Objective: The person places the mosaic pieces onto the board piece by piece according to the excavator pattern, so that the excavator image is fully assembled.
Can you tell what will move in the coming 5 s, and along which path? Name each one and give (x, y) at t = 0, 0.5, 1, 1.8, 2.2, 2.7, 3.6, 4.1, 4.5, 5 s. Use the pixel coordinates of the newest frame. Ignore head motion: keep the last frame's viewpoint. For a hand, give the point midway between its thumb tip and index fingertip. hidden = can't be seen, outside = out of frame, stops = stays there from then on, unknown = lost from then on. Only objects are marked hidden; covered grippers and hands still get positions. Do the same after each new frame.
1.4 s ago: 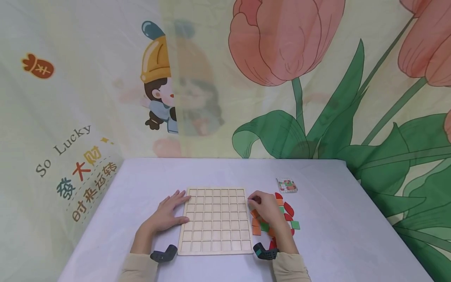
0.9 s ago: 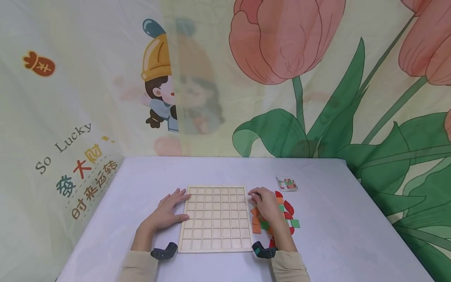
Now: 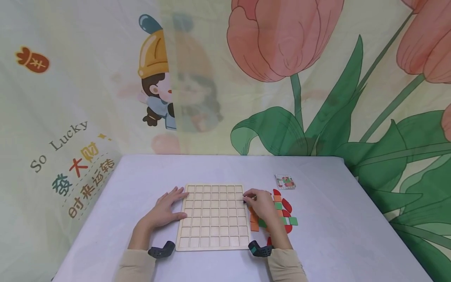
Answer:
right hand: (242, 197) (239, 203) (239, 203) (239, 203) (243, 202) (278, 196) stops

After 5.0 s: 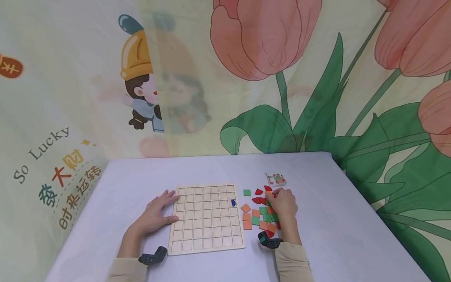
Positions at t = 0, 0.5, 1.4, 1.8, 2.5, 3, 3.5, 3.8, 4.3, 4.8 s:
orange square tile: (269, 194) (268, 194) (267, 192) (267, 190) (247, 200) (239, 206) (234, 210) stops
right hand: (270, 197) (268, 195) (266, 191) (265, 188) (245, 199) (236, 205) (232, 209) (232, 210) (232, 209) (276, 195)

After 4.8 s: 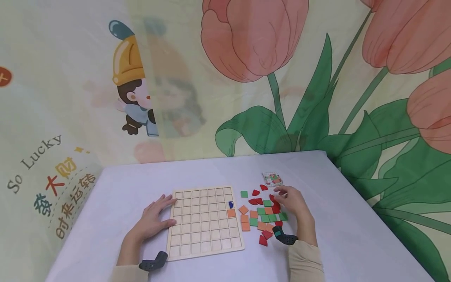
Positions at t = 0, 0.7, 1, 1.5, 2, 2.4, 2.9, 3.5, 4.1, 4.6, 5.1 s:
green square tile: (267, 203) (267, 202) (267, 202) (268, 201) (268, 199) (254, 193) (226, 200) (220, 205) stops
right hand: (273, 195) (267, 201) (265, 203) (265, 203) (267, 197) (253, 191) (225, 197) (219, 203) stops

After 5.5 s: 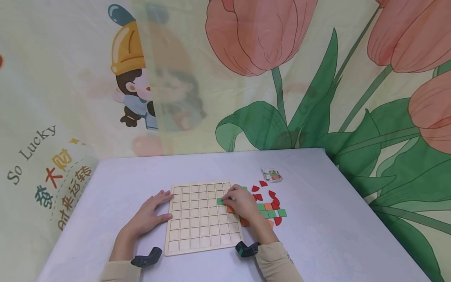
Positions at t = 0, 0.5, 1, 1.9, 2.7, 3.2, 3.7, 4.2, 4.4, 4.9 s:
green square tile: (245, 189) (245, 189) (244, 189) (243, 190) (241, 190) (240, 190) (229, 198) (222, 209) stops
right hand: (223, 200) (245, 190) (244, 191) (242, 192) (241, 191) (240, 191) (230, 197) (222, 207) stops

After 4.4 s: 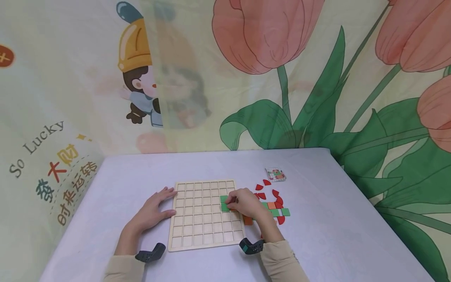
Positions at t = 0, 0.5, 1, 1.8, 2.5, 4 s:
green square tile: (286, 212) (286, 212) (286, 212) (286, 212) hidden (292, 195)
right hand: (224, 207) (224, 207) (224, 207) (226, 207) (254, 193) (289, 196)

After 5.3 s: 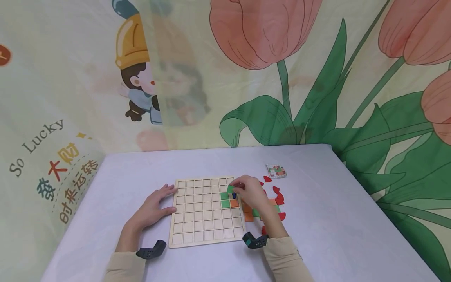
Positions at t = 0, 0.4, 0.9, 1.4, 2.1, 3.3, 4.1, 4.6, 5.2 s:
green square tile: (230, 190) (219, 200) (216, 205) stops
green square tile: (276, 208) (276, 208) (276, 208) (276, 208) hidden (271, 198) (271, 199) (271, 199) (254, 181)
right hand: (230, 188) (216, 199) (215, 204) (214, 205) (232, 198) (269, 199) (271, 201) (270, 202) (252, 184)

